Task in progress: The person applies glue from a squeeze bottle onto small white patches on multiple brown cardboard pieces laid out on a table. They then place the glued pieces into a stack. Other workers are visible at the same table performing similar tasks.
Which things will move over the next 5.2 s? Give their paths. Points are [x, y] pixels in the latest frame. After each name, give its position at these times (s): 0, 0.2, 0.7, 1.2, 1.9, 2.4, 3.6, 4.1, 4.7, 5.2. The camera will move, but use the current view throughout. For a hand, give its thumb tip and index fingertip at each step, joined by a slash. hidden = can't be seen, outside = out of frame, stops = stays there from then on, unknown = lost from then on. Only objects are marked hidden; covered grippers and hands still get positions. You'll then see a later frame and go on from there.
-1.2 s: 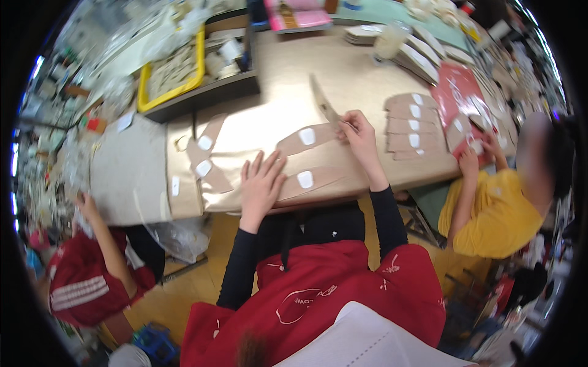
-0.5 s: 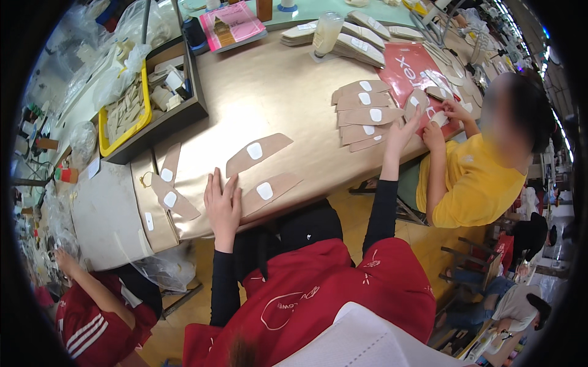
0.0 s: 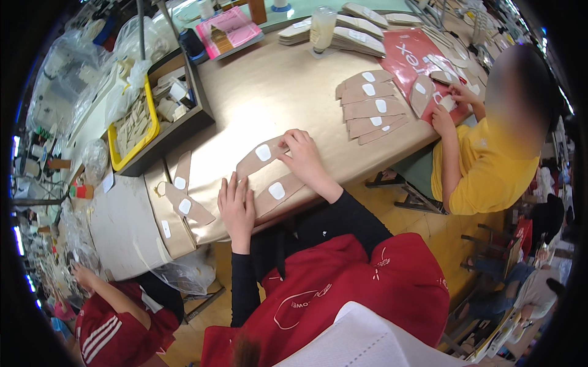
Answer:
brown cardboard piece with white patch: [263, 153] [267, 151] [353, 82] [355, 85] [355, 85] hidden hidden hidden hidden hidden
brown cardboard piece with white patch: [180, 182] [180, 182] [180, 182] [180, 182] [236, 151] [362, 81] stops
brown cardboard piece with white patch: [186, 206] [186, 206] [186, 206] [186, 206] [207, 192] [219, 186] [227, 178] [341, 108] [371, 93] [371, 93]
brown cardboard piece with white patch: [277, 191] [277, 191] [277, 191] [277, 191] [277, 191] [277, 191] [277, 191] [273, 188] [261, 182] [356, 106]
left hand: [249, 191]/[245, 179] [249, 191]/[242, 178] [249, 191]/[241, 178] [252, 190]/[243, 179] [249, 190]/[238, 180] [245, 191]/[235, 177] [265, 204]/[254, 186] [264, 207]/[255, 193] [253, 202]/[241, 189] [250, 199]/[242, 186]
right hand: [280, 157]/[283, 143] [284, 151]/[287, 133] [367, 84]/[371, 68] [262, 151]/[250, 135] [245, 145]/[237, 142] [381, 83]/[377, 73] [253, 170]/[250, 165] [356, 99]/[360, 90] [283, 174]/[280, 160] [375, 109]/[379, 99]

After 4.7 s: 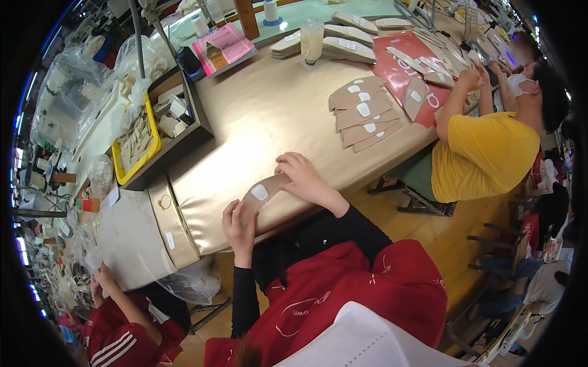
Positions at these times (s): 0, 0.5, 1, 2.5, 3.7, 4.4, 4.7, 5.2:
brown cardboard piece with white patch: [260, 193] [349, 114] [358, 115] stops
small white paper label: [170, 240] [170, 240] [170, 240] [170, 240] [176, 239] [274, 191] [373, 131] [397, 121]
bundle of brown cardboard pieces: [348, 34] [348, 34] [348, 34] [344, 23] [343, 32] stops
left hand: [253, 213]/[241, 201] [250, 210]/[242, 198] [250, 210]/[244, 200] [251, 215]/[248, 207] [181, 241]/[175, 243] [274, 199]/[272, 195] [280, 196]/[281, 192] [280, 194]/[281, 192]
right hand: [281, 184]/[278, 171] [368, 116]/[372, 105] [354, 63]/[359, 49] [352, 23]/[354, 22] [302, 181]/[293, 176] [281, 191]/[277, 183] [375, 135]/[378, 128] [400, 124]/[402, 119]

